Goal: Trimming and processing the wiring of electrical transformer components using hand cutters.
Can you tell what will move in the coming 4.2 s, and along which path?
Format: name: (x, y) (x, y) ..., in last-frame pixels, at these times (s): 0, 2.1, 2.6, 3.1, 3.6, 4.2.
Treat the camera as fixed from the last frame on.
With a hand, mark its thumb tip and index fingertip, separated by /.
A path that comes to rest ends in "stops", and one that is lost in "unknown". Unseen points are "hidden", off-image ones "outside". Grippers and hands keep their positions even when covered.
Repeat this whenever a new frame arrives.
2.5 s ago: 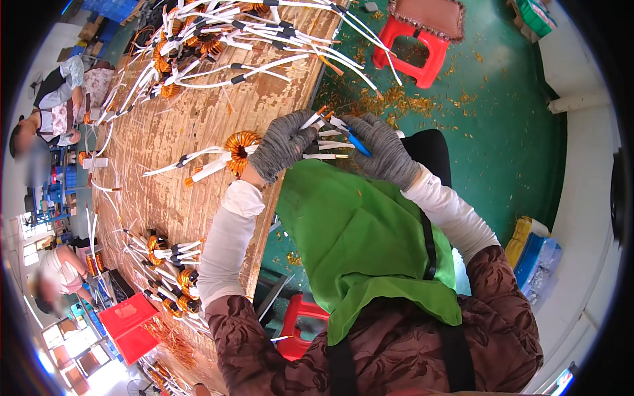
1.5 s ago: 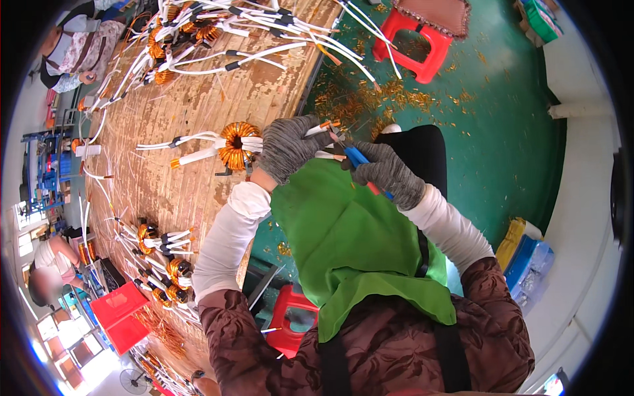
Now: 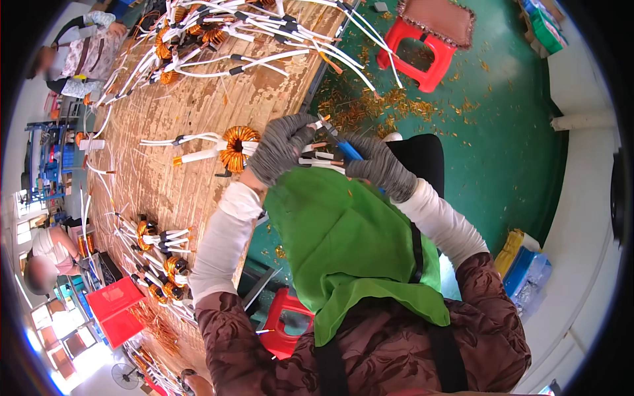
blue and red hand cutters: (347, 149) (407, 174) (404, 179) (377, 180) (375, 195) (378, 176)
copper toroidal coil with white leads: (241, 148) (61, 128) (153, 158) (192, 178) (197, 177) (193, 181)
right hand: (346, 174)/(333, 141) (402, 177)/(401, 162) (398, 184)/(396, 170) (373, 183)/(371, 175) (370, 201)/(366, 188) (378, 195)/(374, 172)

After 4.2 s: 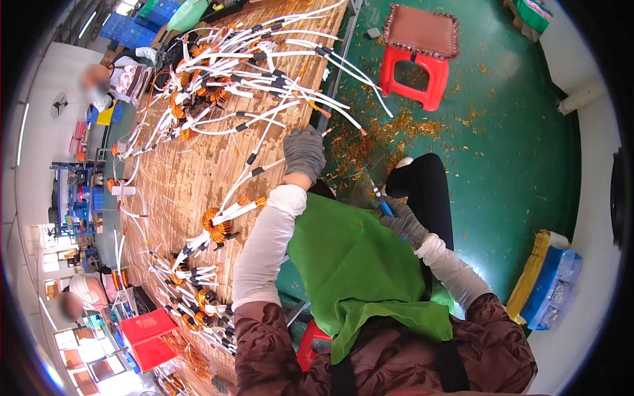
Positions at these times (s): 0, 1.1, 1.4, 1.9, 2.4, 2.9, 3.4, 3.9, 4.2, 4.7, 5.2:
blue and red hand cutters: (383, 204) (353, 176) (352, 182) (353, 180) (367, 193) (363, 197) (366, 195) (411, 176) (411, 169) (399, 144) (349, 147)
left hand: (321, 147)/(316, 135) (328, 162)/(330, 157) (326, 168)/(327, 165) (327, 177)/(334, 173) (341, 180)/(343, 175) (341, 172)/(342, 166) (357, 187)/(344, 178) (349, 172)/(343, 163) (308, 112)/(302, 99) (301, 90)/(301, 86) (318, 139)/(319, 129)
right hand: (384, 222)/(380, 200) (360, 186)/(356, 153) (356, 208)/(345, 179) (364, 193)/(350, 170) (372, 205)/(363, 177) (368, 208)/(361, 183) (368, 215)/(362, 188) (409, 184)/(404, 169) (410, 184)/(401, 166) (399, 163)/(395, 133) (358, 163)/(348, 122)

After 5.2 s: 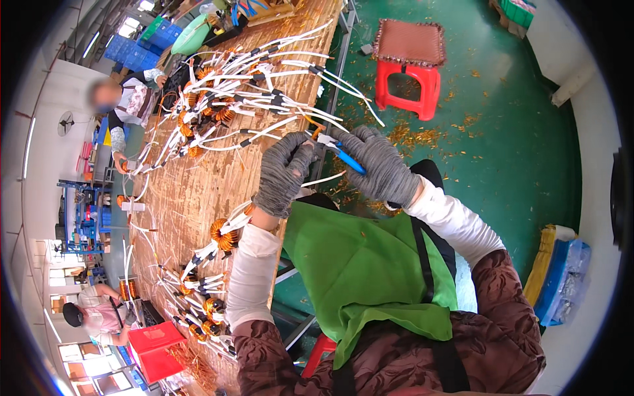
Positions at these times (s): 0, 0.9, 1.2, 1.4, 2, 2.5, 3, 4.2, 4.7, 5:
blue and red hand cutters: (342, 153) (355, 167) (373, 178) (379, 178) (420, 191) (375, 206) (338, 192) (316, 200) (330, 204) (332, 203)
copper toroidal coil with white leads: (224, 235) (222, 237) (227, 230) (226, 229) (217, 232) (238, 233) (269, 226) (253, 223) stops
left hand: (313, 147)/(314, 140) (326, 168)/(330, 170) (358, 167)/(352, 161) (367, 170)/(351, 165) (251, 203)/(253, 196) (260, 210)/(258, 202) (291, 185)/(297, 182) (299, 184)/(298, 181) (320, 197)/(302, 187) (319, 192)/(304, 186)
right hand: (352, 168)/(340, 131) (369, 175)/(348, 149) (381, 201)/(365, 181) (386, 197)/(374, 180) (416, 202)/(411, 182) (376, 225)/(370, 203) (352, 202)/(337, 173) (321, 209)/(311, 203) (332, 219)/(322, 202) (329, 207)/(324, 201)

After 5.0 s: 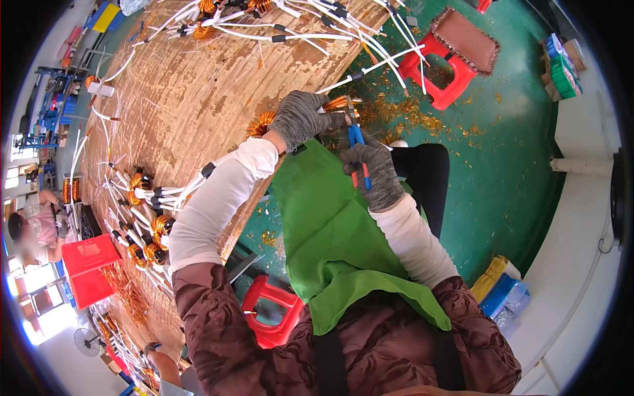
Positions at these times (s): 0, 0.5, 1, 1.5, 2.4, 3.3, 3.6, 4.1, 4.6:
blue and red hand cutters: (357, 141) (397, 130) (356, 123) (351, 110) (407, 118) (344, 115) (342, 116) (353, 109) (357, 127)
copper toroidal coil with white leads: (263, 127) (270, 146) (270, 146) (266, 146) (259, 131) (262, 139) (264, 139) (268, 146) (258, 131)
left hand: (349, 123)/(327, 110) (316, 109)/(318, 101) (313, 108)/(319, 99) (313, 102)/(318, 97) (344, 108)/(321, 101) (320, 101)/(324, 96) (319, 99)/(321, 96) (317, 105)/(321, 106) (338, 119)/(326, 107)
right hand: (355, 143)/(347, 135) (402, 148)/(400, 110) (366, 142)/(357, 100) (368, 119)/(349, 88) (398, 120)/(403, 105) (354, 132)/(347, 94) (352, 129)/(349, 102) (367, 123)/(346, 83) (361, 150)/(347, 119)

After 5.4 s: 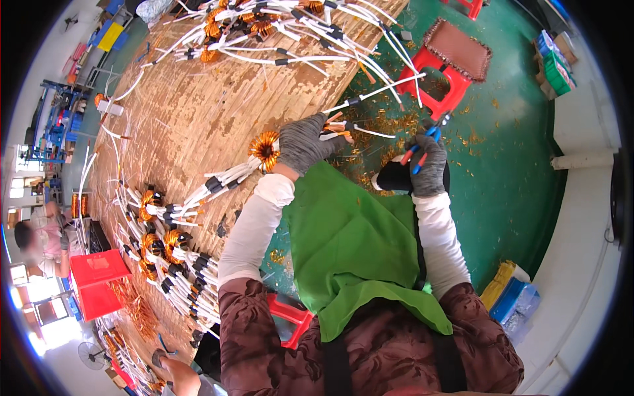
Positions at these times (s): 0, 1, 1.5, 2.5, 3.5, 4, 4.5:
blue and red hand cutters: (429, 138) (367, 121) (386, 226) (365, 148) (346, 110) (346, 108) (342, 107)
left hand: (350, 140)/(336, 119) (305, 131)/(303, 111) (280, 163)/(276, 126) (308, 110)/(311, 105) stops
right hand: (416, 139)/(415, 129) (362, 113)/(352, 106) (386, 240)/(375, 222) (367, 172)/(366, 136) (358, 122)/(341, 91) (358, 113)/(337, 88) (355, 115)/(332, 91)

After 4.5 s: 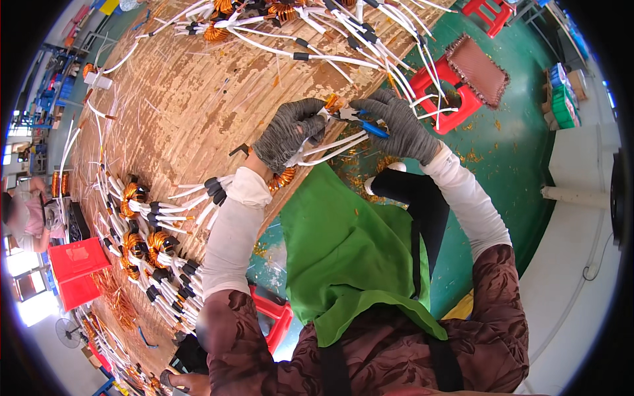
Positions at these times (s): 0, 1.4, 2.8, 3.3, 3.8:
blue and red hand cutters: (365, 124) (421, 144) (360, 125) (350, 155) (400, 136)
copper toroidal coil with white leads: (278, 174) (270, 154) (274, 170) (271, 162) (272, 161)
left hand: (327, 121)/(331, 115) (347, 130)/(331, 127) (328, 119)/(332, 110) (336, 123)/(329, 112) (340, 127)/(330, 120)
right hand: (376, 134)/(358, 104) (403, 158)/(407, 137) (377, 135)/(361, 104) (348, 161)/(336, 153) (390, 151)/(396, 123)

